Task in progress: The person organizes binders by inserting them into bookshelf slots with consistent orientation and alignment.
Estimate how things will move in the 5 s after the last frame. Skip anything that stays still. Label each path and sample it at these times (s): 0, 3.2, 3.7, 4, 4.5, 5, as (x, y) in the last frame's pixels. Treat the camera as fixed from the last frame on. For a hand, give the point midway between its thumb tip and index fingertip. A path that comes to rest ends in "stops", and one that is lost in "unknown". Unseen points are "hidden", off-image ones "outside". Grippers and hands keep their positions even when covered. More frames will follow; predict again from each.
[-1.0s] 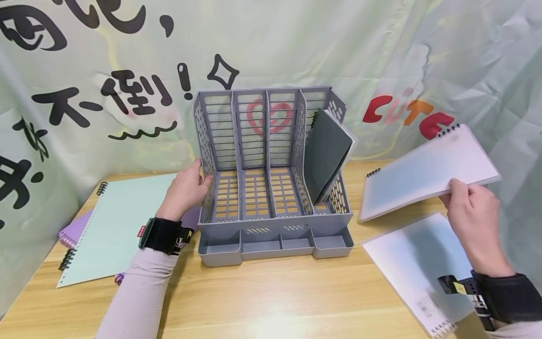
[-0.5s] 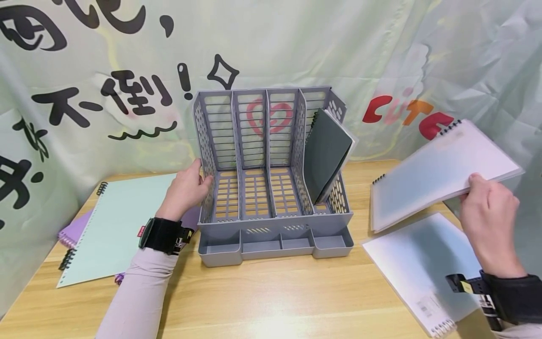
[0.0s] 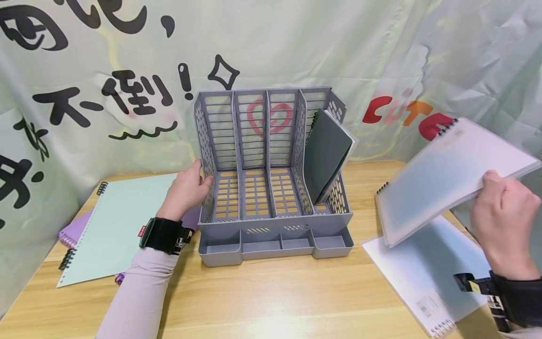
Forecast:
translucent blue binder with black rings: (449, 179) hidden hidden (390, 136) (355, 132) (331, 126)

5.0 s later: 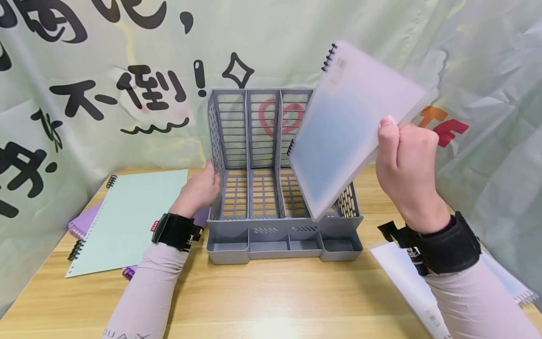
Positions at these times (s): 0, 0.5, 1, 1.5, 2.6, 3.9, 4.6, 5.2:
translucent blue binder with black rings: (348, 127) (330, 130) (317, 138) (308, 146) (305, 150) (311, 151) stops
right hand: (399, 143) (372, 145) (352, 150) (336, 156) (333, 159) (340, 161) (336, 166) (333, 169)

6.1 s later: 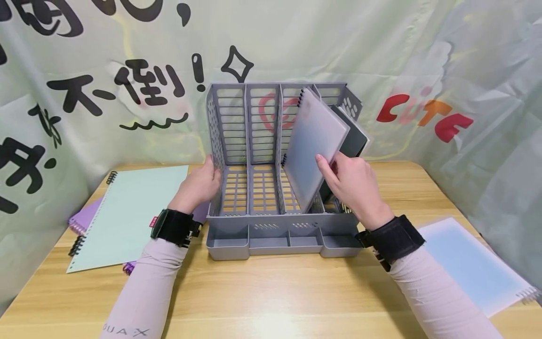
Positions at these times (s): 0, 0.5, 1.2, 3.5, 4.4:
translucent blue binder with white rings: (467, 262) (467, 262) (467, 262) hidden (447, 273)
left hand: (218, 161) (221, 165) (220, 160) (390, 278) (418, 328)
right hand: (332, 168) (335, 171) (350, 179) unknown

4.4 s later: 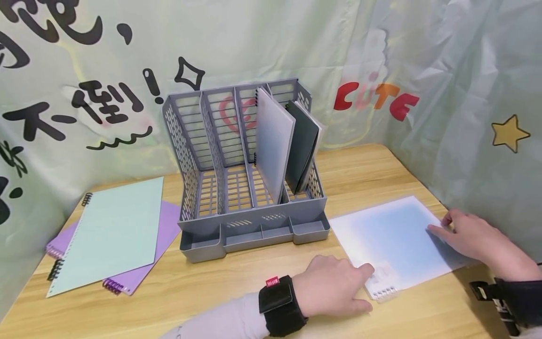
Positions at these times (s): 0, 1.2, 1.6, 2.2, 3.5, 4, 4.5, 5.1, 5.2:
left hand: (377, 296) (361, 282) (348, 265) (342, 255) (343, 253) (343, 251) (343, 251) (337, 247) (337, 246)

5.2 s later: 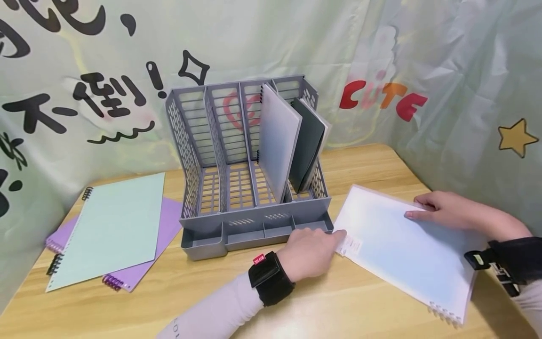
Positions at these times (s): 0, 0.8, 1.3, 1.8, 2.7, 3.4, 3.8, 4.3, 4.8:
translucent blue binder with white rings: (406, 249) (421, 221) (427, 201) (417, 170) (401, 176) (414, 182) (429, 175) (432, 163) (428, 152)
left hand: (341, 248) (325, 221) (295, 197) (266, 185) (206, 164) (184, 169) (191, 181) stops
right hand: (421, 217) (452, 185) (464, 180) (461, 164) (447, 189) (460, 200) (468, 201) (466, 205) (468, 210)

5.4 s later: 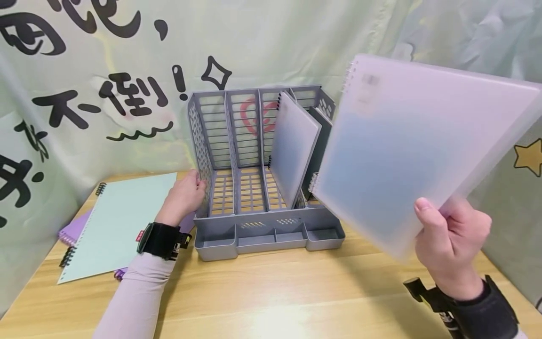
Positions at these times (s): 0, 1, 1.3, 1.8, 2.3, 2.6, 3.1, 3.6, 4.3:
translucent blue binder with white rings: (411, 151) (307, 132) (292, 130) (281, 132) (279, 137) (277, 139) (281, 143) (284, 146) (286, 147)
right hand: (437, 213) (329, 166) (311, 158) (297, 151) (291, 161) (289, 169) (291, 175) (295, 181) (294, 186)

